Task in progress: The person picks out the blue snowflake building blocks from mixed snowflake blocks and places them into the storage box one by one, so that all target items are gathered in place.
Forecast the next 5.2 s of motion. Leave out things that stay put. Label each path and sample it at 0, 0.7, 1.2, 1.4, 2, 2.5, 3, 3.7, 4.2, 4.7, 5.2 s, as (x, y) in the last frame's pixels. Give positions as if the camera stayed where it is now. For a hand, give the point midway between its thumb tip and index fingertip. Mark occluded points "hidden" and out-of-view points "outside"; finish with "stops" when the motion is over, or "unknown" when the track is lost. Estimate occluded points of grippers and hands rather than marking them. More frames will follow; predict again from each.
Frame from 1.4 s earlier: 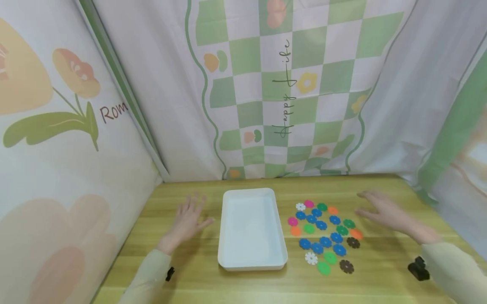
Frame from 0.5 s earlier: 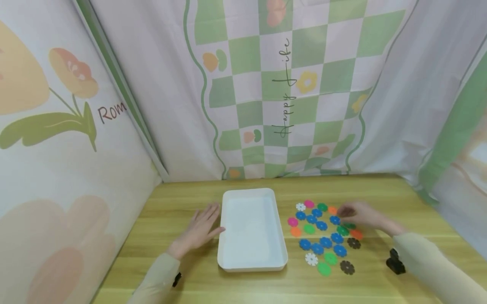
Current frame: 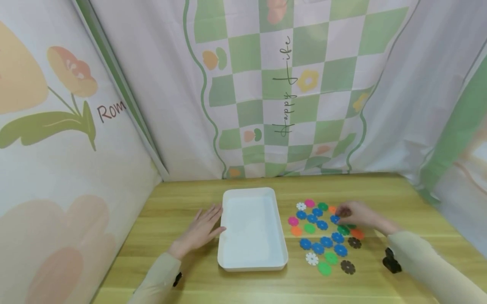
blue snowflake block: (335, 219) (334, 218) (334, 218) (335, 218) (326, 215) (306, 217) (278, 223) (250, 240) (244, 250) (239, 252) (239, 252)
right hand: (345, 221) (345, 220) (345, 218) (345, 216) (337, 211) (318, 214) (291, 219) (262, 234) (256, 245) (252, 245) (258, 237)

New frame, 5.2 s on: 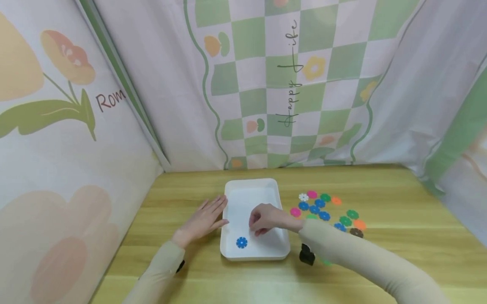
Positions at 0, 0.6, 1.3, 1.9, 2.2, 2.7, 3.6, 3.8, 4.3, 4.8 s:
blue snowflake block: (324, 216) (324, 216) (324, 216) (323, 216) (324, 215) (325, 214) (301, 206) (292, 205) (266, 211) (251, 220)
right hand: (261, 228) (295, 208) (334, 210) (336, 215) (336, 217) (337, 215) (314, 203) (305, 203) (279, 208) (264, 216)

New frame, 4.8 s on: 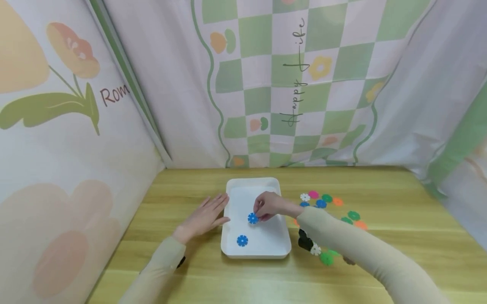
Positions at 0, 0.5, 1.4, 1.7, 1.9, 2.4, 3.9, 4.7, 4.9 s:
blue snowflake block: (253, 219) (245, 225) (243, 230) stops
right hand: (266, 214) (256, 220) (254, 225) (254, 225) (254, 225) (266, 214) (334, 203) stops

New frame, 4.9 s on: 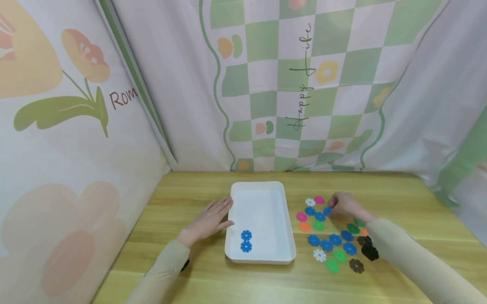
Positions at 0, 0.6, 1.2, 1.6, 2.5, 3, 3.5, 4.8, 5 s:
blue snowflake block: (328, 210) (326, 209) (295, 199) (274, 205) (250, 221) (246, 223) stops
right hand: (340, 212) (339, 206) (308, 198) (286, 203) (262, 218) (258, 219) (258, 219) (288, 205) (303, 204)

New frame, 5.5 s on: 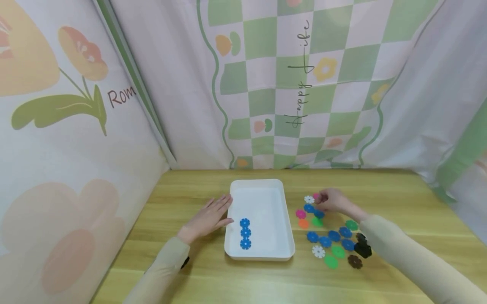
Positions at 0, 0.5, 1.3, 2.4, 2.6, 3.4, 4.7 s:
blue snowflake block: (318, 213) (317, 213) (318, 211) (250, 208) (246, 209) (244, 212) (244, 214)
right hand: (327, 208) (331, 213) (332, 209) (263, 205) (259, 206) (257, 209) (276, 198)

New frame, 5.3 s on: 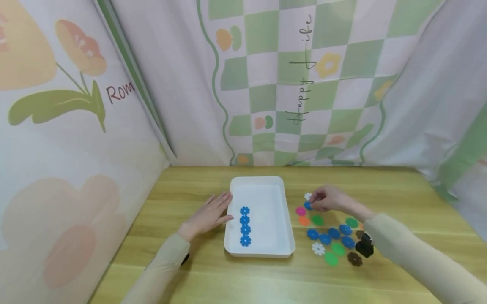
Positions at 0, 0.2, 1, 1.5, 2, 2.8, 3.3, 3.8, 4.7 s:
blue snowflake block: (308, 205) (308, 205) (308, 205) (309, 207) (301, 194) (261, 194) (249, 199) (247, 199) (245, 201)
right hand: (321, 206) (324, 208) (320, 209) (323, 207) (314, 192) (274, 192) (263, 196) (261, 197) (258, 199)

